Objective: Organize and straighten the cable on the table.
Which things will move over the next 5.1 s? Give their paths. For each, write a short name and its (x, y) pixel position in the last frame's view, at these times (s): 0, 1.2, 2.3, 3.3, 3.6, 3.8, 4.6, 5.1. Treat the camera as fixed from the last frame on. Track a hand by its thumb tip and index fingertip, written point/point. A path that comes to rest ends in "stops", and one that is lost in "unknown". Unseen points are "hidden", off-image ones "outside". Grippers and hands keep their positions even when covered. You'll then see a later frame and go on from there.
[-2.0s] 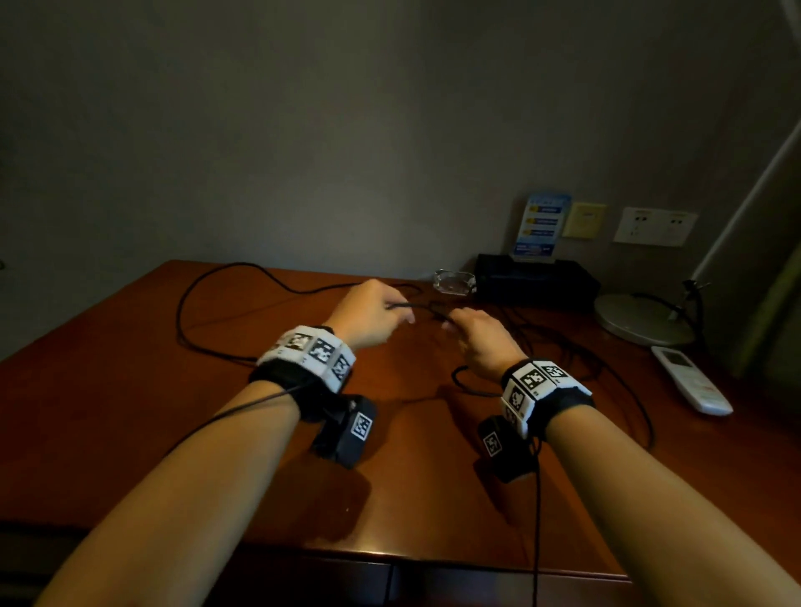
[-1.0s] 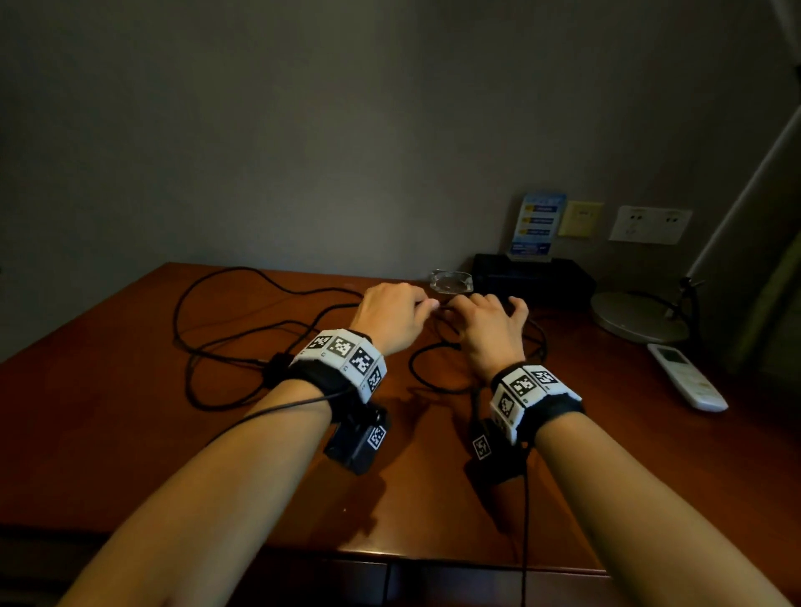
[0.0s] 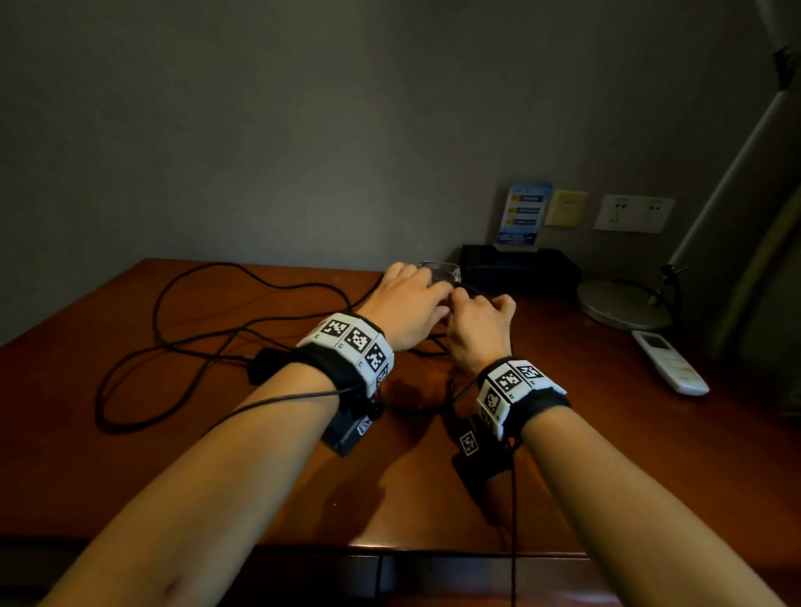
black cable with power adapter: (325, 315) (345, 298) (344, 308) (380, 277) (362, 291) (420, 269) (345, 315) (368, 275)
left hand: (446, 301)/(452, 285) (451, 285)/(427, 305) (441, 295)/(403, 321) (381, 323)/(344, 266) (458, 296)/(457, 288) (408, 264)/(408, 285) (471, 276)/(454, 291) (302, 261)/(284, 266)
right hand: (449, 316)/(449, 299) (470, 308)/(462, 297) (455, 315)/(463, 323) (478, 301)/(476, 298) (468, 312)/(454, 290) (501, 325)/(490, 312) (484, 300)/(482, 289) (501, 299)/(498, 322)

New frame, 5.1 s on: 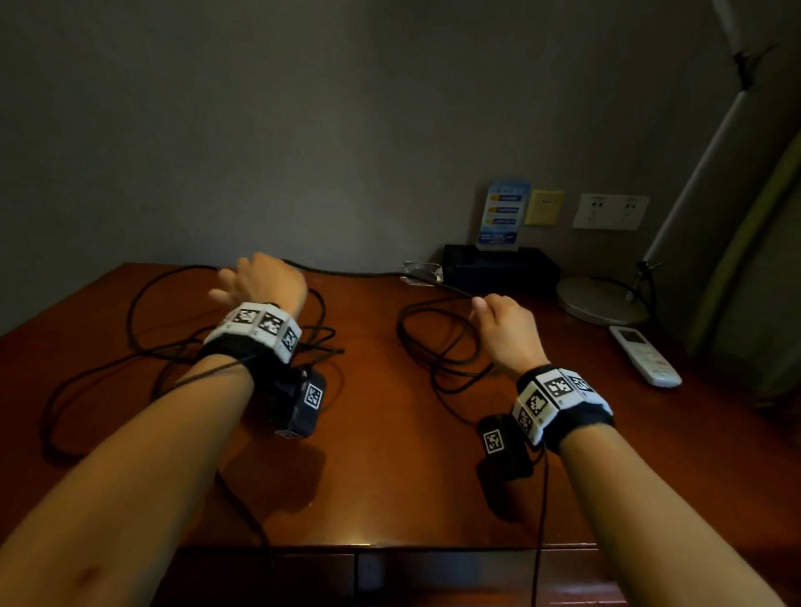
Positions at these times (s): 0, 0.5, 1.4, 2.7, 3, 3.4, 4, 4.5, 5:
black cable with power adapter: (344, 275) (322, 309) (375, 241) (357, 235) (354, 223) (397, 290) (360, 311) (338, 301) (333, 384)
left hand: (277, 262)/(260, 268) (436, 313)/(423, 318) (389, 265)/(371, 233) (317, 212)/(292, 250) (299, 223)/(296, 266) (431, 293)/(420, 322) (323, 254)/(337, 265) (295, 231)/(311, 245) (470, 339)/(450, 291)
right hand: (475, 297)/(473, 320) (423, 305)/(425, 313) (486, 302)/(485, 307) (522, 333)/(528, 331) (520, 318)/(522, 322) (428, 311)/(425, 330) (445, 346)/(456, 367) (534, 396)/(556, 375) (513, 308)/(555, 277)

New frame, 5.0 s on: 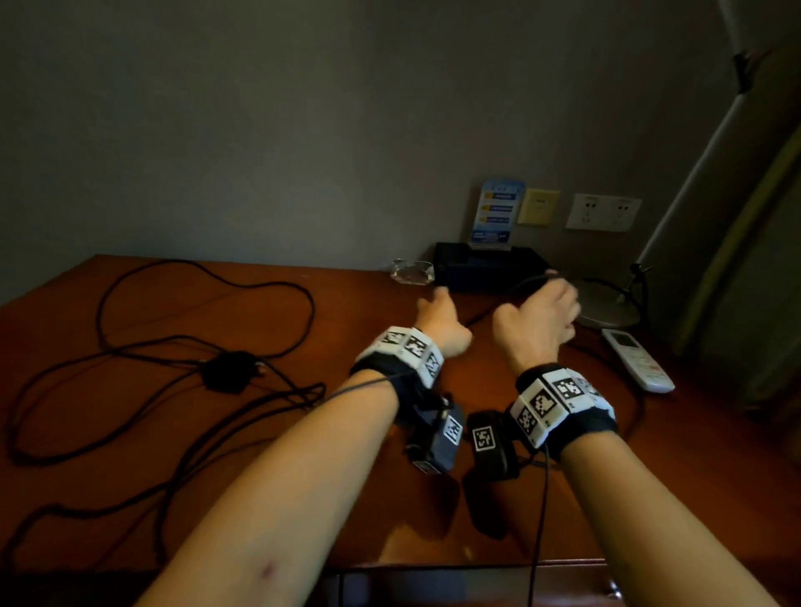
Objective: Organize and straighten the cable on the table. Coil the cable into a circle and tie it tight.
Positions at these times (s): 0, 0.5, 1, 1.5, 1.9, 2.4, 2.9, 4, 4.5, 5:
black cable with power adapter: (319, 388) (317, 411) (286, 386) (313, 368) (341, 219) (333, 231) (310, 219) (393, 252) (327, 232) (361, 265)
left hand: (463, 342)/(444, 291) (320, 314)/(299, 313) (263, 373)/(228, 340) (297, 344)/(282, 288) (342, 176)/(339, 189) (342, 242)/(365, 252) (300, 217)/(321, 225) (380, 270)/(386, 282) (316, 237)/(330, 252) (348, 280)/(357, 291)
right hand: (509, 311)/(552, 279) (465, 338)/(463, 362) (372, 351)/(376, 381) (348, 310)/(349, 318) (316, 237)/(376, 181) (362, 265)/(351, 287) (387, 285)/(409, 309) (383, 279)/(426, 273) (421, 278)/(408, 292) (417, 270)/(410, 278)

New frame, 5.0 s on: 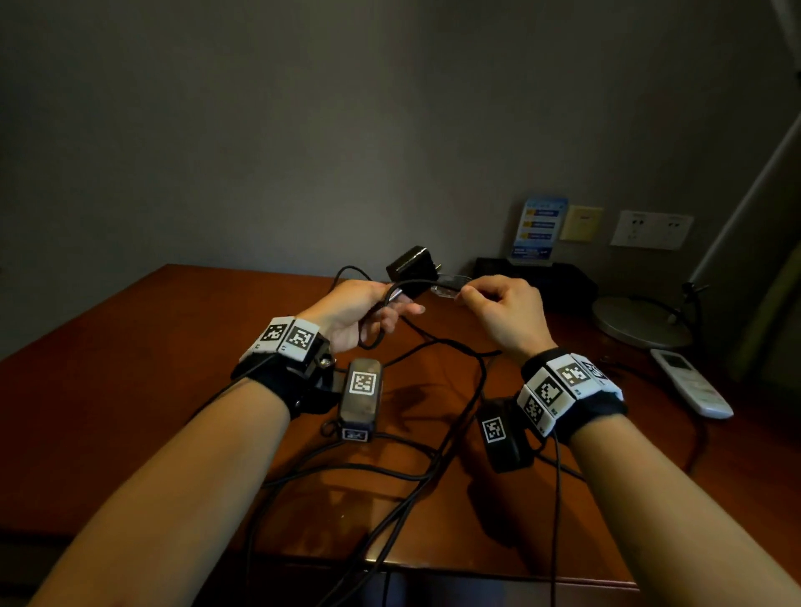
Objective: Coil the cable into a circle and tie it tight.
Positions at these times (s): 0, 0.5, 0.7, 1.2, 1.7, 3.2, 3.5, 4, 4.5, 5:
black cable with power adapter: (411, 278) (437, 292) (436, 285) (450, 270) (455, 276) (305, 246) (245, 224) (317, 205) (385, 228) (432, 272)
left hand: (398, 291)/(406, 302) (427, 272)/(426, 317) (426, 271)/(428, 312) (433, 260)/(443, 296) (440, 265)/(454, 293) (307, 239)/(328, 260) (249, 219)/(275, 238) (327, 200)/(353, 236) (394, 234)/(392, 268) (450, 280)/(437, 291)
right hand: (464, 283)/(457, 291) (466, 266)/(477, 288) (479, 265)/(482, 295) (481, 246)/(459, 256) (472, 263)/(472, 248) (436, 316)/(449, 329) (491, 303)/(490, 307) (429, 306)/(434, 263) (431, 324)/(417, 314) (438, 298)/(451, 311)

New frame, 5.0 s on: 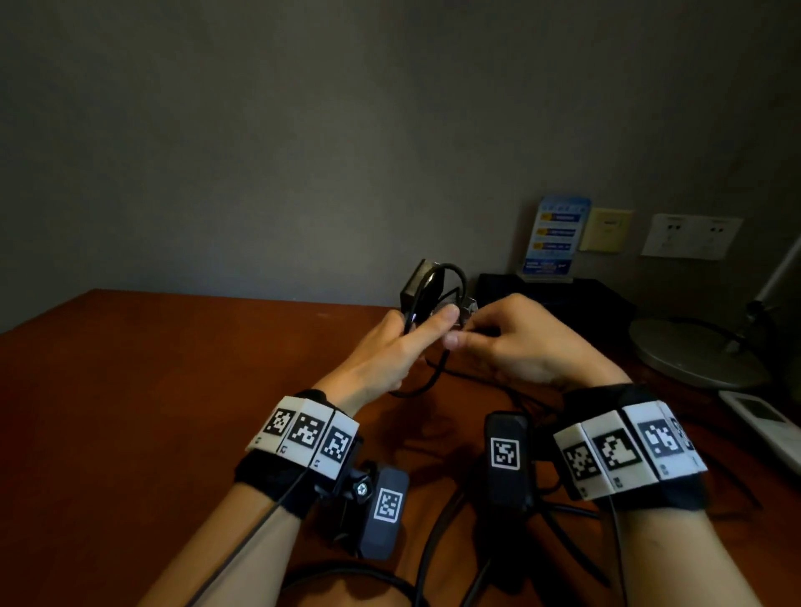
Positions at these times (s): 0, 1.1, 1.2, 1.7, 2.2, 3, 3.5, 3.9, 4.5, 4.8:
black cable with power adapter: (428, 298) (440, 319) (441, 316) (444, 318) (430, 335) (358, 280) (388, 284) (386, 280) (377, 281) (367, 280)
left hand: (457, 310)/(435, 323) (431, 354)/(440, 362) (430, 357)/(446, 346) (464, 311)/(455, 366) (433, 278)/(431, 360) (369, 256)/(365, 303) (420, 309)/(393, 343) (418, 296)/(366, 331) (398, 280)/(385, 320) (377, 269)/(417, 301)
right hand: (439, 337)/(459, 356) (477, 273)/(488, 292) (474, 271)/(484, 294) (460, 266)/(445, 292) (434, 283)/(424, 299) (460, 304)/(449, 316) (463, 269)/(448, 290) (451, 279)/(439, 305) (449, 274)/(435, 293) (434, 287)/(423, 309)

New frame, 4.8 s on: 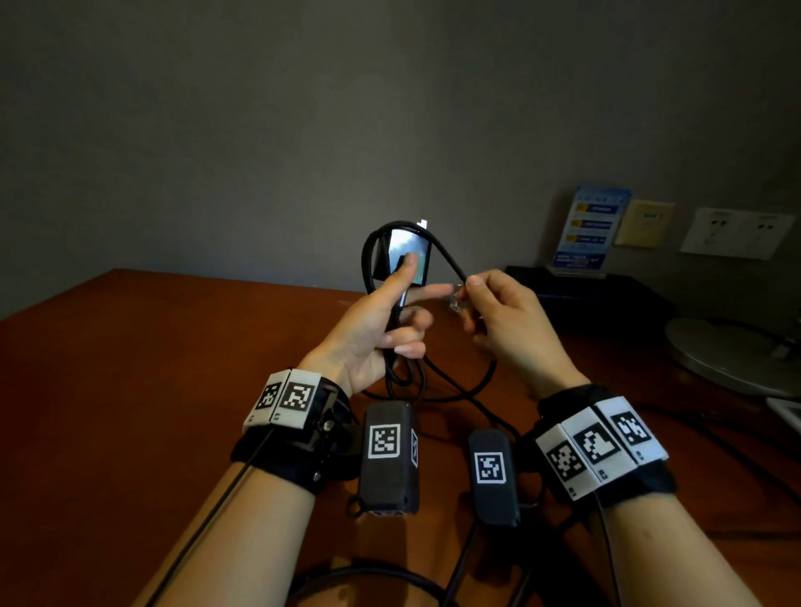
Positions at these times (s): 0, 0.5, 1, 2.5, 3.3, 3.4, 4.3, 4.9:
black cable with power adapter: (400, 265) (413, 266) (292, 266) (446, 308) (411, 293) (408, 288) (291, 251) (312, 236)
left hand: (413, 254)/(452, 289) (429, 258)/(458, 302) (300, 241)/(336, 271) (486, 374)/(470, 351) (420, 314)/(427, 324) (418, 307)/(424, 324) (308, 256)/(306, 276) (333, 242)/(332, 268)
right hand: (471, 275)/(458, 298) (429, 314)/(420, 348) (437, 322)/(448, 352) (467, 282)/(488, 330) (478, 325)/(462, 307) (476, 317)/(463, 314) (532, 342)/(505, 339) (483, 343)/(473, 314)

